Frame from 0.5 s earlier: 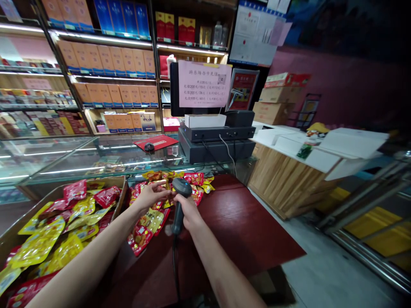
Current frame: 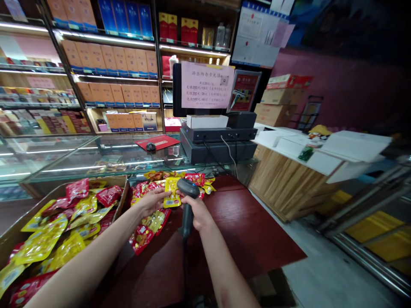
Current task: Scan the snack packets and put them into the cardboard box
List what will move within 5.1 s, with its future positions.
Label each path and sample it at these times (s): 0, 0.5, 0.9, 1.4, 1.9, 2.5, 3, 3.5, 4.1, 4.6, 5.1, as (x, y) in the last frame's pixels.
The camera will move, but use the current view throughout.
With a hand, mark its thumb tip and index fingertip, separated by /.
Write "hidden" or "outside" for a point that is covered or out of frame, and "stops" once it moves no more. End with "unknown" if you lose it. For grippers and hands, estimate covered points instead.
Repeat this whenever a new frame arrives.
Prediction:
black handheld barcode scanner: (188, 201) (174, 210) (166, 214) (181, 204) (153, 181) (114, 187) (194, 189) (194, 189) (189, 192) (185, 199) (186, 198)
small yellow snack packet: (172, 192) (163, 180) (161, 177) (169, 185) (138, 178) (89, 196) stops
small red snack packet: hidden hidden hidden hidden hidden (183, 188) (183, 188) (183, 188) (175, 188) (173, 189) (170, 188)
left hand: (172, 195)/(172, 189) (164, 182)/(162, 181) (161, 179)/(160, 177) (165, 182)/(166, 182) (111, 159)/(134, 170) (59, 156)/(87, 167) (166, 166)/(175, 175) (171, 178)/(176, 184) (175, 179)/(172, 180) (176, 183)/(171, 183) unknown
right hand: (181, 199)/(179, 193) (164, 211)/(163, 210) (155, 216)/(158, 221) (172, 203)/(172, 197) (143, 178)/(142, 176) (101, 179)/(99, 177) (188, 183)/(187, 180) (188, 186)/(188, 185) (182, 190)/(181, 188) (175, 198)/(176, 200) (176, 197)/(176, 199)

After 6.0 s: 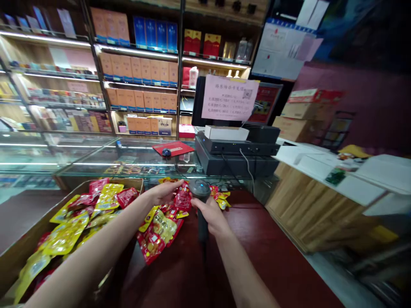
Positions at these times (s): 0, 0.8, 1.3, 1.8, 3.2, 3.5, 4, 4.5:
black handheld barcode scanner: (201, 202) (145, 194) (228, 210) (233, 220) (211, 219) (199, 226) (201, 226) (203, 203)
small red snack packet: (182, 198) (106, 200) stops
small red snack packet: (208, 210) (208, 210) (208, 210) (208, 210) (189, 190) (190, 189) (191, 190) (183, 195)
left hand: (185, 181)/(187, 189) (120, 169)/(128, 174) (203, 188)/(204, 193) (200, 191)/(200, 195) (190, 185)/(185, 185) (191, 184)/(186, 183) (192, 184)/(187, 184) (183, 184)/(181, 187)
right hand: (191, 200)/(191, 197) (130, 194)/(132, 190) (220, 205)/(219, 201) (227, 213)/(225, 211) (200, 218)/(200, 217) (190, 227)/(189, 230) (192, 224)/(191, 224) (194, 199)/(195, 196)

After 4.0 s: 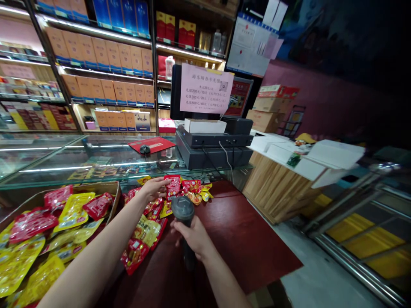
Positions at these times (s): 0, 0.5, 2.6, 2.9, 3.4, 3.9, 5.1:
black handheld barcode scanner: (185, 222) (185, 199) (202, 195) (197, 208) (181, 241) (181, 244) (131, 215)
small red snack packet: (173, 187) (165, 193) hidden hidden hidden hidden hidden
small red snack packet: (191, 187) hidden (189, 191) (181, 198) (170, 195) (169, 199) (111, 204)
left hand: (173, 181)/(168, 181) (163, 182)/(161, 185) (190, 185)/(187, 188) (186, 197)/(182, 198) (172, 194)/(166, 194) (173, 196)/(166, 195) (107, 185)/(109, 195)
right hand: (175, 222)/(175, 222) (176, 196)/(176, 193) (197, 191)/(196, 189) (192, 202)/(190, 200) (169, 240)/(169, 243) (170, 245)/(171, 253) (113, 216)/(117, 209)

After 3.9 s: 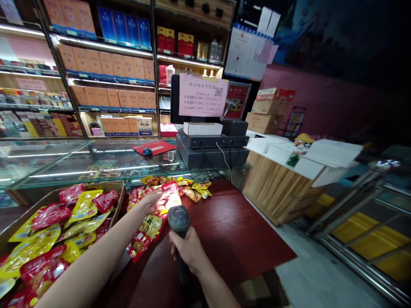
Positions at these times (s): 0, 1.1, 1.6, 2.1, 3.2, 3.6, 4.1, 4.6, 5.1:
black handheld barcode scanner: (180, 233) (137, 203) (122, 204) (198, 193) (202, 205) (193, 218) (187, 224) (192, 222) (169, 194)
small red snack packet: (170, 196) (119, 197) (66, 227) (66, 227) (66, 227) (66, 227) (66, 227) (66, 227) hidden
gold foil snack packet: (193, 194) (193, 194) (193, 194) (193, 194) (186, 199) (176, 191) (176, 191) (178, 194) (151, 191)
left hand: (173, 192)/(167, 192) (116, 179)/(118, 189) (84, 181)/(88, 185) (185, 185)/(185, 189) (185, 193)/(182, 194) (179, 187)/(176, 187) (179, 188)/(175, 188) (180, 189)/(176, 190) (154, 181)/(150, 184)
right hand: (170, 233)/(171, 240) (122, 203)/(125, 199) (105, 205)/(105, 201) (190, 188)/(192, 189) (194, 202)/(193, 198) (183, 218)/(183, 217) (178, 224)/(179, 228) (183, 219)/(182, 217) (157, 194)/(157, 191)

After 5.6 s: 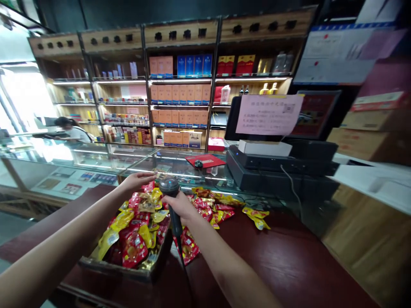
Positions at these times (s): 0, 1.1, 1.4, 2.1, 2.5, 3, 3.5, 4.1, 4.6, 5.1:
black handheld barcode scanner: (172, 199) (274, 233) (268, 247) (240, 252) (240, 253) (257, 242) (212, 196) (189, 194) (265, 216) (270, 223)
small yellow snack packet: (259, 222) (253, 221) (241, 228) (228, 209) (230, 211) (233, 220) (196, 192) (173, 193) (156, 194) (156, 194)
left hand: (159, 177)/(156, 177) (255, 217)/(256, 223) (247, 232)/(240, 230) (232, 212)/(228, 208) (232, 212)/(229, 208) (238, 221)/(234, 217) (201, 185)/(198, 188) (171, 179)/(171, 180) (243, 204)/(243, 207) (247, 205)/(251, 213)
right hand: (162, 199)/(162, 195) (265, 227)/(260, 223) (258, 244)/(254, 238) (229, 250)/(229, 249) (230, 249)/(233, 253) (246, 238)/(245, 232) (202, 193)/(203, 192) (181, 187)/(183, 188) (254, 208)/(255, 206) (261, 216)/(260, 216)

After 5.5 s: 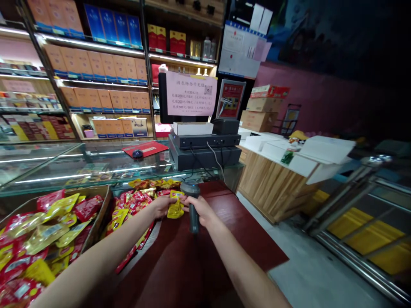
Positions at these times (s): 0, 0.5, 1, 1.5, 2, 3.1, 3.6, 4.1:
black handheld barcode scanner: (191, 202) (172, 225) (172, 227) (172, 226) (164, 211) (133, 218) (161, 210) (156, 218)
small yellow snack packet: (176, 204) (160, 200) (162, 202) (163, 202) (151, 203) (75, 212) stops
small yellow snack packet: hidden hidden hidden hidden hidden (118, 218) (145, 202) (144, 209)
left hand: (180, 199)/(181, 197) (161, 200)/(161, 197) (164, 206)/(163, 201) (164, 207)/(167, 200) (153, 196)/(156, 193) (126, 202)/(131, 209) (148, 199)/(147, 194) (148, 209)/(149, 200)
right hand: (184, 201)/(182, 198) (161, 227)/(161, 229) (162, 229)/(163, 233) (162, 230)/(163, 231) (151, 210)/(153, 206) (124, 214)/(127, 214) (152, 206)/(154, 203) (144, 216)/(147, 225)

